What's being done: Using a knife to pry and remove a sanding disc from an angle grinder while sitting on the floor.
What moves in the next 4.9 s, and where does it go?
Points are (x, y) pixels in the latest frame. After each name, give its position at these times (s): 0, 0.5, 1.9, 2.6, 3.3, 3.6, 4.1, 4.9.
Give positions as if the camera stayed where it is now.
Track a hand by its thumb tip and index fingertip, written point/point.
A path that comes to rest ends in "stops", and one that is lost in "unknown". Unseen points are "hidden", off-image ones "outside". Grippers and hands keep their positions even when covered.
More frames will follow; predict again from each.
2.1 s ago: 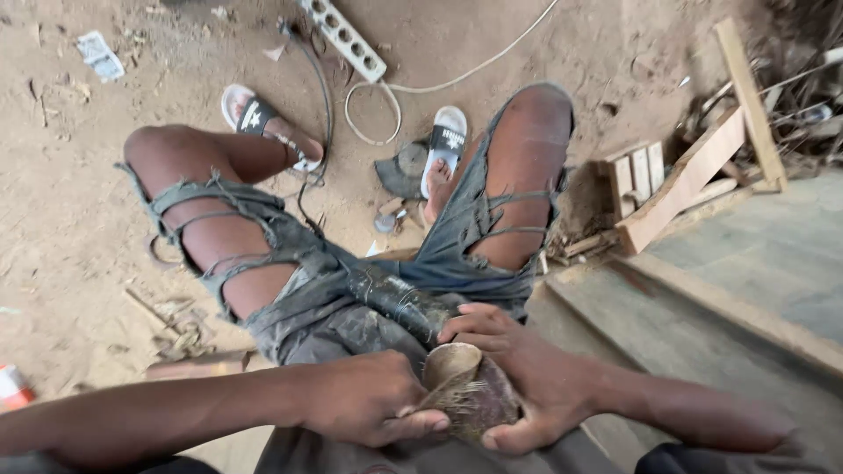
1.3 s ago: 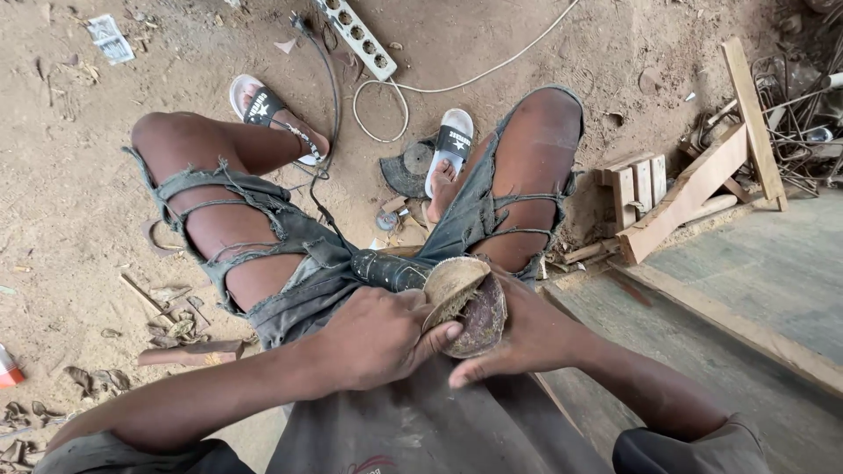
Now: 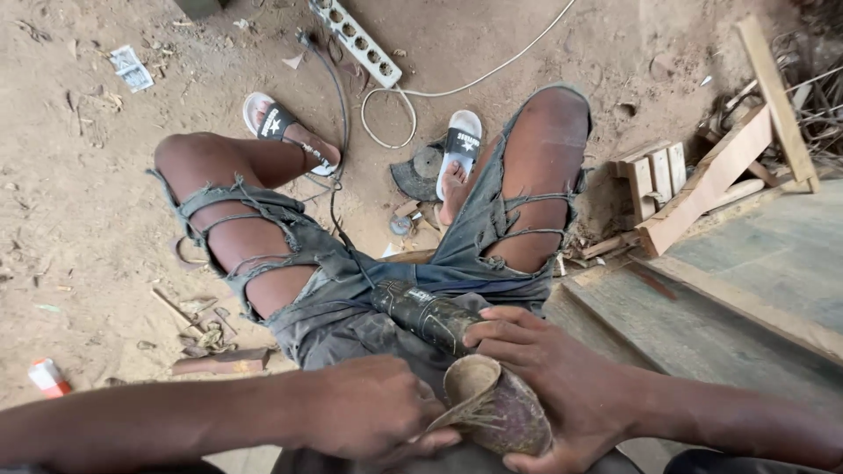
dark angle grinder with reddish pad: (458, 340) (446, 284) (459, 303) (419, 254) (429, 235) (437, 228) (429, 213) (424, 218)
worn tan sanding disc: (468, 388) (471, 293) (54, 162) (220, 293) hidden hidden hidden hidden
left hand: (449, 441)/(414, 431) (497, 375)/(451, 305) (41, 186)/(64, 198) (201, 299)/(202, 287) (204, 258)/(191, 239) (522, 301)/(525, 277) (430, 248)/(422, 237) (428, 246)/(420, 253)
right hand: (512, 460)/(470, 385) (497, 350)/(456, 282) (510, 412)/(466, 316) (432, 339)/(427, 278) (421, 298)/(421, 261) (421, 270)/(426, 234) (424, 256)/(417, 238) (413, 258)/(413, 242)

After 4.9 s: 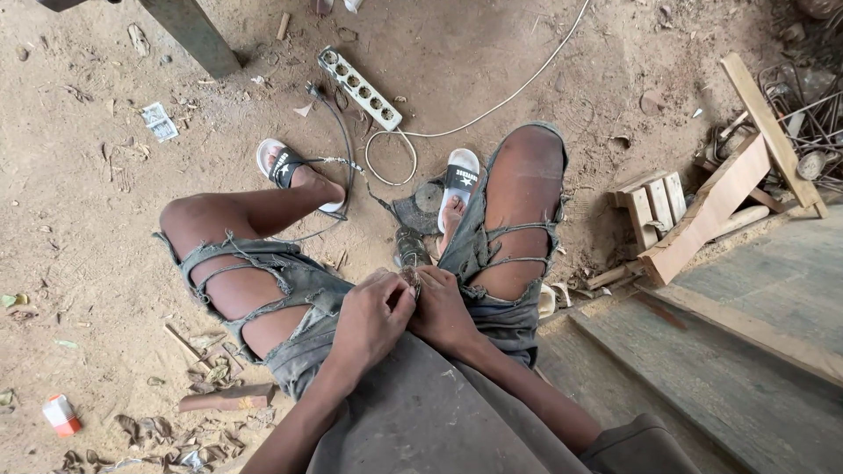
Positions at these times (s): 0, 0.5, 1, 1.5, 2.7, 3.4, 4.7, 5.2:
dark angle grinder with reddish pad: (412, 263) (415, 265) (411, 264) (410, 267) (395, 267) (415, 270) (403, 269) (399, 267)
left hand: (414, 291)/(407, 298) (407, 297)/(402, 303) (408, 307)/(402, 312) (401, 311)/(397, 320) (375, 268)/(375, 292) (254, 321)/(257, 338) (391, 299)/(384, 311) (351, 262)/(362, 272)
right hand: (402, 302)/(402, 286) (407, 315)/(408, 293) (406, 319)/(406, 294) (408, 330)/(405, 297) (406, 345)/(407, 292) (427, 328)/(423, 280) (396, 349)/(404, 293) (397, 319)/(399, 288)

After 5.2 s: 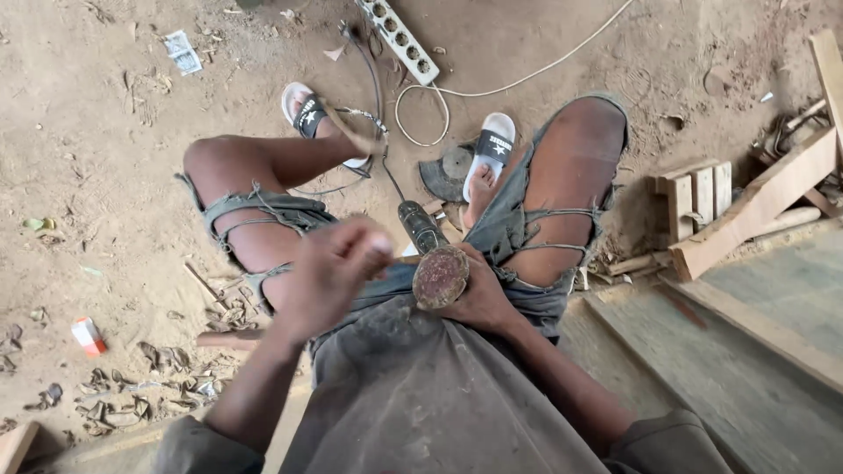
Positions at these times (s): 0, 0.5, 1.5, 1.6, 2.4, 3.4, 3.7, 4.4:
dark angle grinder with reddish pad: (431, 246) (434, 245) (427, 248) (427, 246) (422, 254) (422, 244) (416, 240) (410, 247)
left hand: (388, 246)/(397, 257) (439, 307)/(436, 288) (439, 298)/(429, 299) (441, 289)/(430, 292) (359, 191)/(361, 225) (386, 240)/(388, 228) outside (142, 93)/(175, 63)
right hand: (424, 300)/(428, 268) (428, 296)/(431, 270) (429, 305)/(426, 281) (430, 304)/(427, 284) (418, 314)/(420, 285) (421, 290)/(422, 262) (429, 292)/(436, 249) (419, 299)/(415, 262)

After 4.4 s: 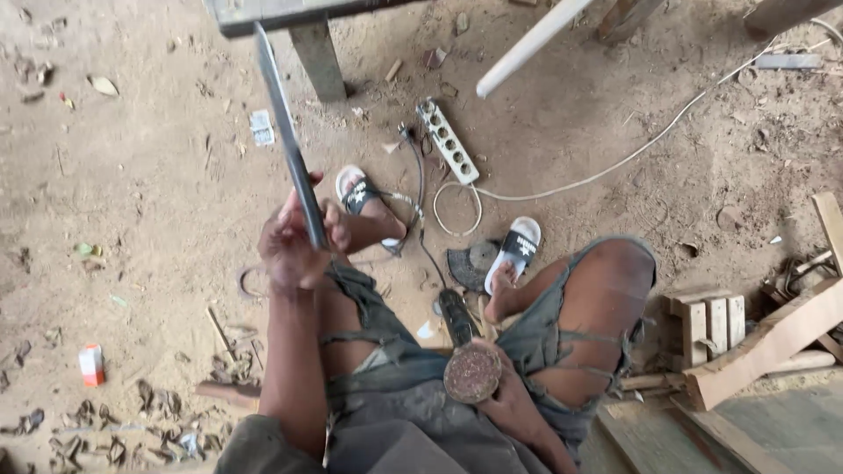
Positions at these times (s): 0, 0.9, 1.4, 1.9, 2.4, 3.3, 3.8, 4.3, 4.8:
dark angle grinder with reddish pad: (464, 337) (486, 359) (490, 355) (488, 347) (499, 336) (501, 330) (498, 343) (494, 344) (492, 337)
knife with dark handle: (290, 145) (508, 366) (503, 371) (508, 362) (495, 370) (510, 417) (495, 347) (498, 352) (490, 355)
left hand: (291, 195)/(318, 174) (511, 426)/(479, 379) (516, 447)/(483, 373) (526, 454)/(477, 383) (520, 439)/(462, 397) (503, 428)/(466, 397) (521, 420)/(468, 369) (527, 428)/(467, 373) (518, 434)/(459, 387)
right hand: (469, 391)/(466, 352) (500, 443)/(504, 376) (505, 420)/(515, 366) (491, 420)/(504, 375) (491, 408)/(504, 372) (479, 404)/(505, 365) (487, 405)/(500, 363) (490, 402)/(499, 361) (479, 398)/(490, 363)

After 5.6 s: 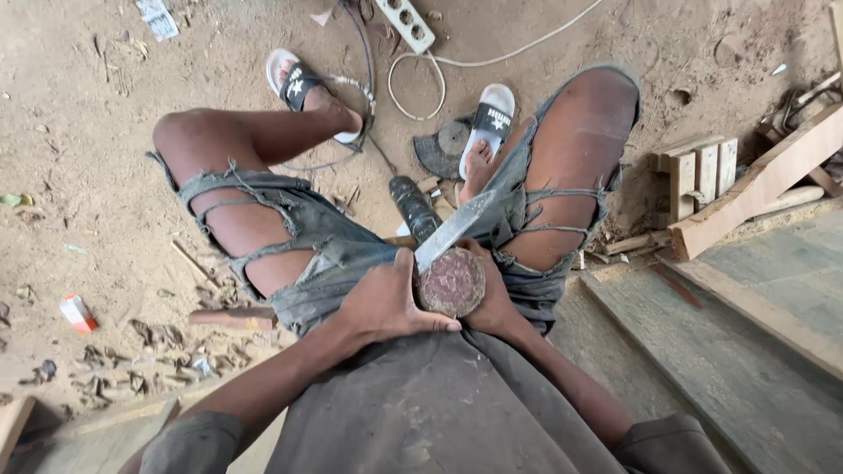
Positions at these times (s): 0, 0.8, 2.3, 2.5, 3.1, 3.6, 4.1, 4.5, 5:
dark angle grinder with reddish pad: (429, 237) (424, 241) (432, 230) (432, 223) (434, 219) (434, 220) (428, 226) (445, 205) (463, 193)
knife with dark handle: (440, 241) (453, 243) (449, 261) (445, 248) (412, 253) (426, 240) (430, 243) (422, 240) (429, 229)
left hand: (461, 323)/(406, 273) (462, 330)/(413, 272) (453, 326)/(401, 290) (451, 314)/(398, 286) (433, 299)/(388, 291) (452, 305)/(395, 280) (455, 306)/(395, 277) (451, 303)/(393, 284) (460, 297)/(396, 270)
right hand: (445, 273)/(441, 257) (433, 282)/(435, 248) (431, 299)/(440, 251) (452, 263)/(451, 234) (426, 289)/(437, 236) (430, 292)/(446, 242) (432, 294)/(447, 237) (421, 291)/(437, 260) (424, 268)/(448, 228)

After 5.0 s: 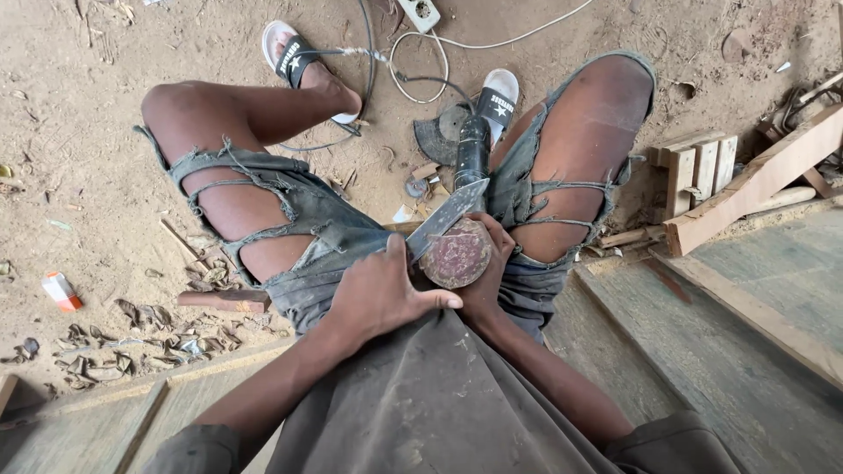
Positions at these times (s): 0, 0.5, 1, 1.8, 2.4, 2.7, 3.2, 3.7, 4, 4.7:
dark angle grinder with reddish pad: (469, 191) (428, 224) (428, 222) (431, 223) (418, 229) (413, 237) (411, 230) (408, 230) (414, 224) (420, 218)
knife with dark handle: (433, 228) (455, 239) (463, 241) (452, 254) (451, 264) (450, 265) (458, 258) (441, 283) (444, 376) (384, 225)
left hand: (463, 299)/(397, 267) (454, 326)/(414, 261) (466, 323)/(417, 265) (451, 310)/(401, 275) (451, 316)/(404, 287) (448, 310)/(407, 287) (459, 274)/(411, 288) (440, 309)/(414, 322) (417, 371)/(412, 375) (357, 251)/(373, 250)
right hand: (427, 268)/(452, 226) (452, 295)/(450, 263) (446, 274)/(443, 248) (428, 289)/(436, 236) (437, 298)/(426, 242) (439, 293)/(424, 248) (429, 293)/(419, 245) (427, 286)/(420, 256) (435, 273)/(422, 232) (425, 295)/(420, 250)

